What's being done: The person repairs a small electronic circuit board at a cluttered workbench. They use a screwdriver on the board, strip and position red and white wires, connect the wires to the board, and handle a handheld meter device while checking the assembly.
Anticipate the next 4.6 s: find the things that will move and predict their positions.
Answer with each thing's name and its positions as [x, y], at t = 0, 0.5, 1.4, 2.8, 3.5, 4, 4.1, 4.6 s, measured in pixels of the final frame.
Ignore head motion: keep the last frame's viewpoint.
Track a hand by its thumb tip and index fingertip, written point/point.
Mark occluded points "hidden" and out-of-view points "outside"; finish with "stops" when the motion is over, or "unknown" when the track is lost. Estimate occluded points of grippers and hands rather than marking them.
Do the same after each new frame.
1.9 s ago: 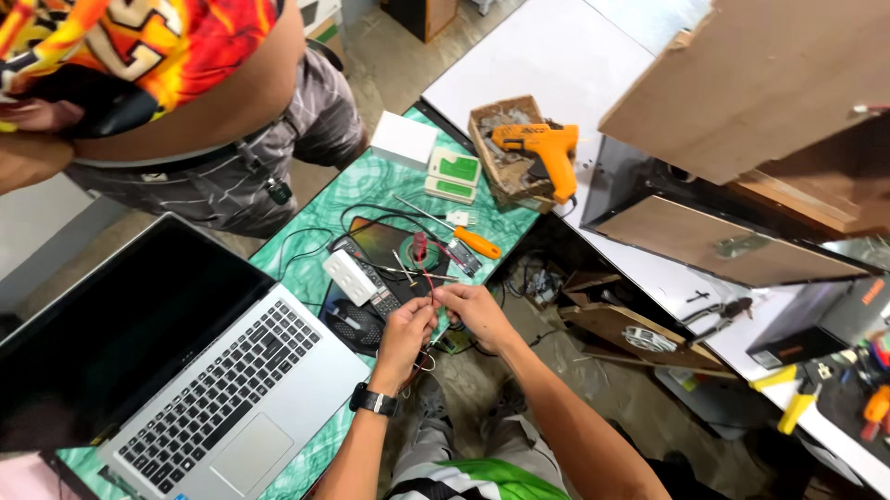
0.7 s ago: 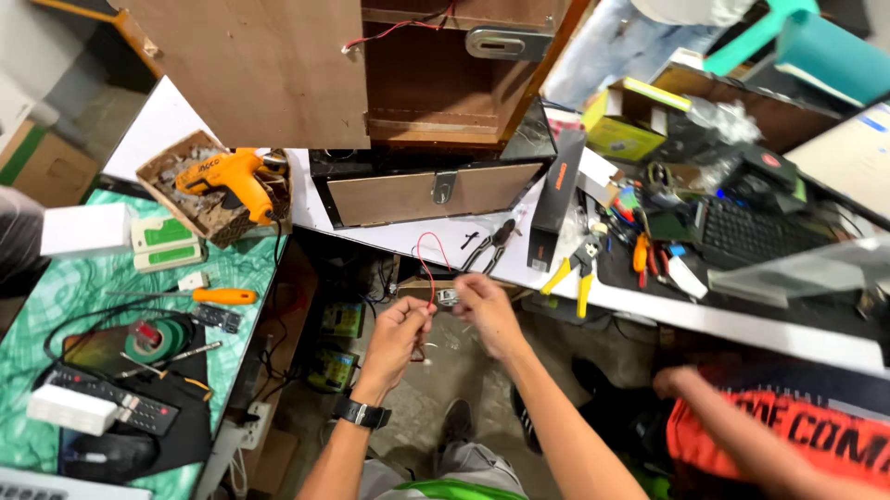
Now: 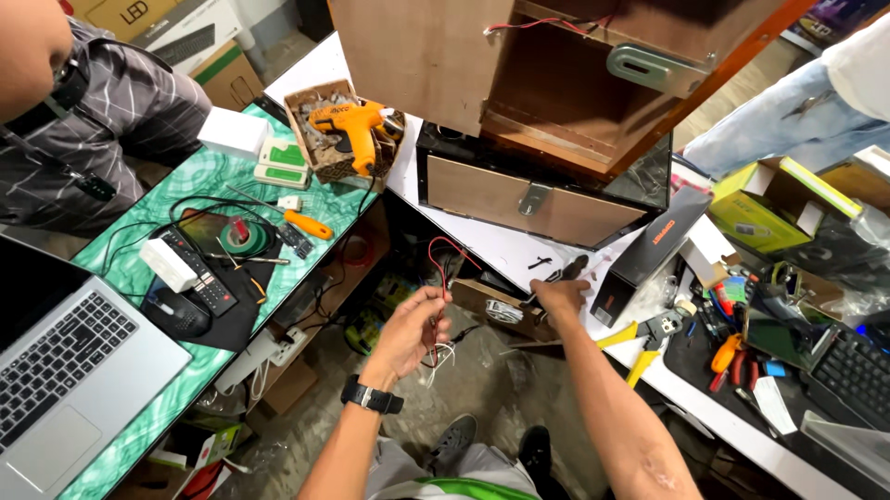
thin red wire lead: [444, 264] [441, 242] [463, 238] [356, 233] [289, 268] [228, 267] [223, 269] [248, 260]
black-handled pliers: [565, 275] [531, 296] [462, 324] [399, 313] [337, 321] [303, 291] [278, 288] [243, 276]
left hand: [442, 298]/[449, 298] [434, 267]/[442, 269] [440, 256]/[453, 263] [338, 257]/[346, 260] [276, 263]/[284, 265] [215, 288]/[227, 286] [210, 294]/[225, 291] [216, 286]/[233, 283]
right hand: [529, 278]/[599, 280] [523, 297]/[514, 297] [468, 362]/[471, 339] [411, 344]/[421, 324] [353, 344]/[368, 326] [315, 323]/[313, 299] [289, 317]/[287, 291] [267, 273]/[288, 259]

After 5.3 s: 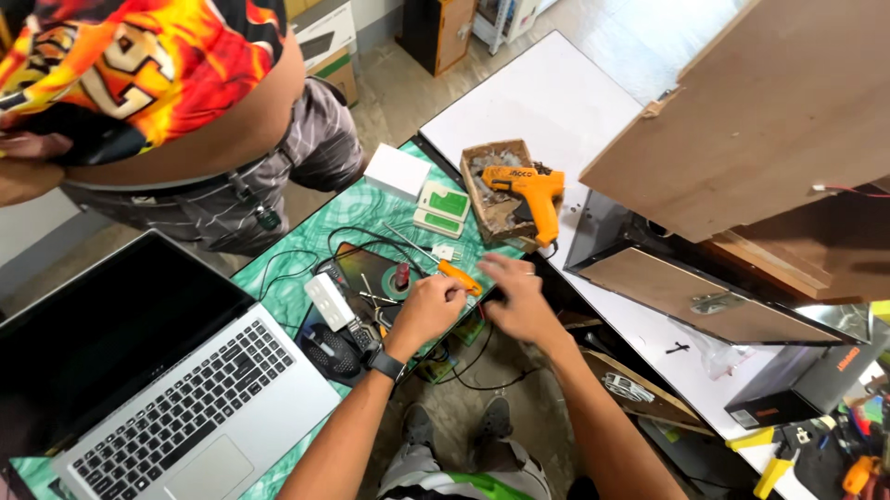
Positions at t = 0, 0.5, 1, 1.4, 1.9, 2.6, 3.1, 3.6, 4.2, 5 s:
thin red wire lead: [476, 287] [504, 285] [523, 291] [524, 289] [544, 260] [555, 287] [536, 286] [537, 285] [530, 294] [519, 307]
small circuit board with blue terminals: hidden hidden hidden hidden [490, 314] [468, 326] [480, 333] [486, 322] stops
left hand: [465, 288]/[463, 286] [478, 256]/[479, 254] [463, 287]/[476, 284] [462, 290]/[469, 281] [487, 303]/[496, 283] [450, 324]/[480, 310] [475, 332]/[492, 302] [494, 328]/[500, 294] [499, 330]/[498, 288] [498, 333]/[501, 303]
right hand: [496, 307]/[485, 269] [517, 298]/[512, 308] [554, 286]/[544, 278] [540, 302]/[536, 292] [569, 282]/[567, 274] [578, 315]/[577, 300] [546, 326]/[545, 310] [551, 320]/[550, 306] [548, 322]/[550, 307] [543, 318]/[535, 309]

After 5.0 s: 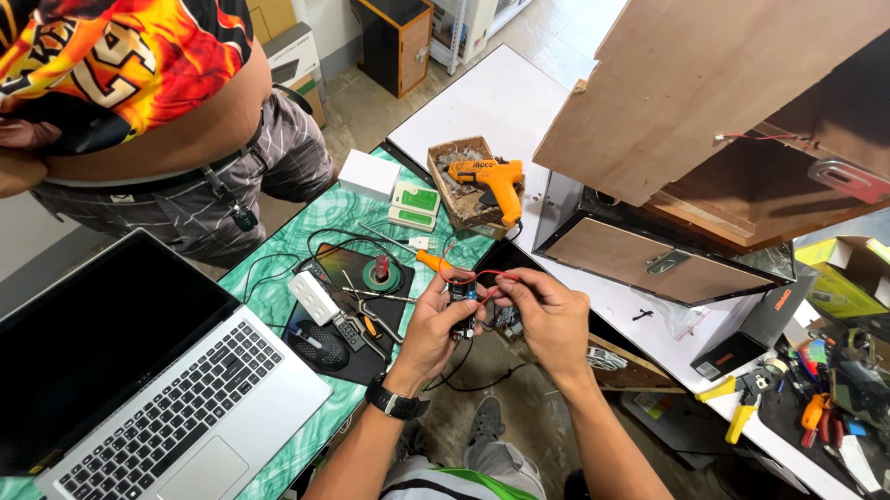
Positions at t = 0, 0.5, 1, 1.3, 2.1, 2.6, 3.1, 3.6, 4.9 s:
thin red wire lead: [487, 274] [446, 299] [404, 283] [422, 306] [417, 289] [407, 292] [432, 284] [429, 297] [420, 306]
small circuit board with blue terminals: [463, 304] [435, 336] [384, 337] [381, 336] [324, 344] [374, 317] [396, 312] [372, 341] [384, 331]
left hand: [471, 302]/[472, 276] [449, 324]/[442, 312] [395, 325]/[387, 313] [397, 329]/[386, 317] [335, 330]/[323, 323] [388, 307]/[374, 294] [400, 310]/[394, 288] [357, 333]/[368, 313] [377, 326]/[377, 301]
right hand: [509, 281]/[501, 274] [470, 306]/[467, 297] [423, 290]/[424, 288] [432, 262]/[433, 260] [416, 267]/[426, 242] [403, 300]/[398, 298] [419, 295]/[417, 297] [417, 306]/[412, 308] [398, 316]/[398, 315]

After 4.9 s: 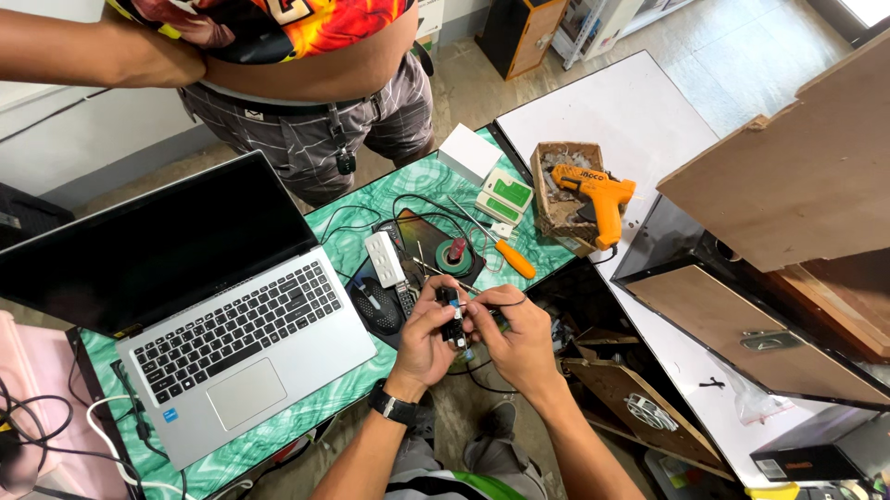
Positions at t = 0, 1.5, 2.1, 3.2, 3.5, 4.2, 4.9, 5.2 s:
thin red wire lead: [498, 303] [476, 291] [478, 293] hidden hidden hidden hidden hidden
black-handled pliers: [435, 297] [435, 297] [435, 297] [405, 282] [396, 263] stops
small circuit board with blue terminals: [452, 315] [446, 301] [395, 281] [372, 320] [383, 317] [354, 296] [447, 278] [455, 278]
screwdriver with black and yellow handle: [427, 300] [427, 300] [427, 300] [427, 300] [427, 300] [439, 288] [492, 285] [497, 284]
left hand: [448, 309]/[453, 283] [463, 297]/[455, 282] [415, 275]/[403, 262] [390, 311]/[379, 299] [399, 308]/[389, 296] [374, 288]/[360, 275] [466, 279]/[453, 260] [474, 280]/[462, 260]
right hand: [473, 306]/[473, 306] [470, 293]/[466, 300] [484, 288]/[479, 294] [444, 293]/[451, 277] [449, 251]/[447, 239] [439, 287]/[447, 270] [505, 286]/[509, 259] [511, 289]/[517, 263]

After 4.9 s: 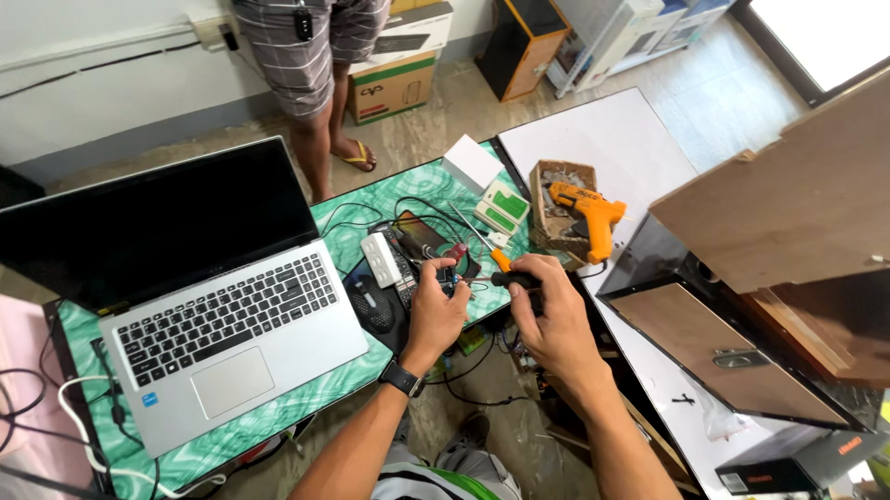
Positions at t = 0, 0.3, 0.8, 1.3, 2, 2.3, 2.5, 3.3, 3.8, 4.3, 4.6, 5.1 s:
small circuit board with blue terminals: [446, 281] [454, 281] [451, 282] [453, 281] [451, 283] [445, 280] [448, 277] [454, 256] [454, 257] [462, 254] [456, 244] [469, 244]
screwdriver with black and yellow handle: [509, 281] [513, 281] [504, 286] [502, 286] [500, 289] [502, 291] [502, 289] [559, 304] [543, 309] [555, 311] [555, 307] [536, 289]
left hand: [465, 283]/[452, 264] [473, 284]/[462, 265] [467, 279]/[453, 261] [466, 283]/[453, 263] [467, 285]/[455, 267] [458, 280]/[445, 259] [460, 279]/[447, 258] [467, 257]/[456, 229] [465, 256]/[457, 228] [473, 250]/[466, 224] [469, 241]/[464, 216] [475, 247]/[476, 222]
right hand: [512, 287]/[517, 261] [516, 291]/[524, 266] [503, 297]/[502, 276] [500, 284]/[515, 274] [499, 294]/[495, 269] [490, 284]/[503, 261] [494, 286]/[507, 274] [563, 323]/[572, 297] [550, 321]/[555, 302] [561, 315]/[570, 292] [545, 339]/[556, 309] [528, 318]/[520, 277]

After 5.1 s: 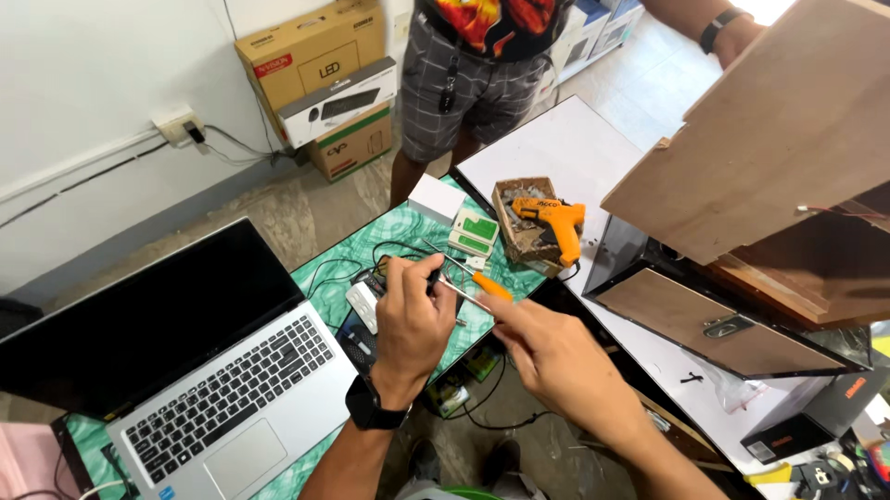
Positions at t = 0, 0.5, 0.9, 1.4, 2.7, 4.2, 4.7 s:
thin red wire lead: hidden hidden hidden hidden [520, 273] [608, 259] [587, 276]
small circuit board with blue terminals: [432, 279] [406, 271] [376, 306] [379, 347] [472, 334] [510, 321] [509, 296]
screwdriver with black and yellow handle: [489, 310] [499, 287] [484, 292] [459, 279] [535, 302] [603, 300] [600, 332]
left hand: [440, 280]/[433, 257] [417, 263]/[405, 245] [393, 311]/[377, 281] [392, 354]/[376, 320] [473, 348]/[471, 329] [515, 331]/[518, 306] [517, 343]/[512, 308]
right hand: [498, 336]/[484, 299] [498, 296]/[492, 291] [467, 290]/[477, 296] [449, 284]/[453, 284] [511, 304]/[509, 300] [577, 287]/[574, 280] [576, 326]/[574, 319]

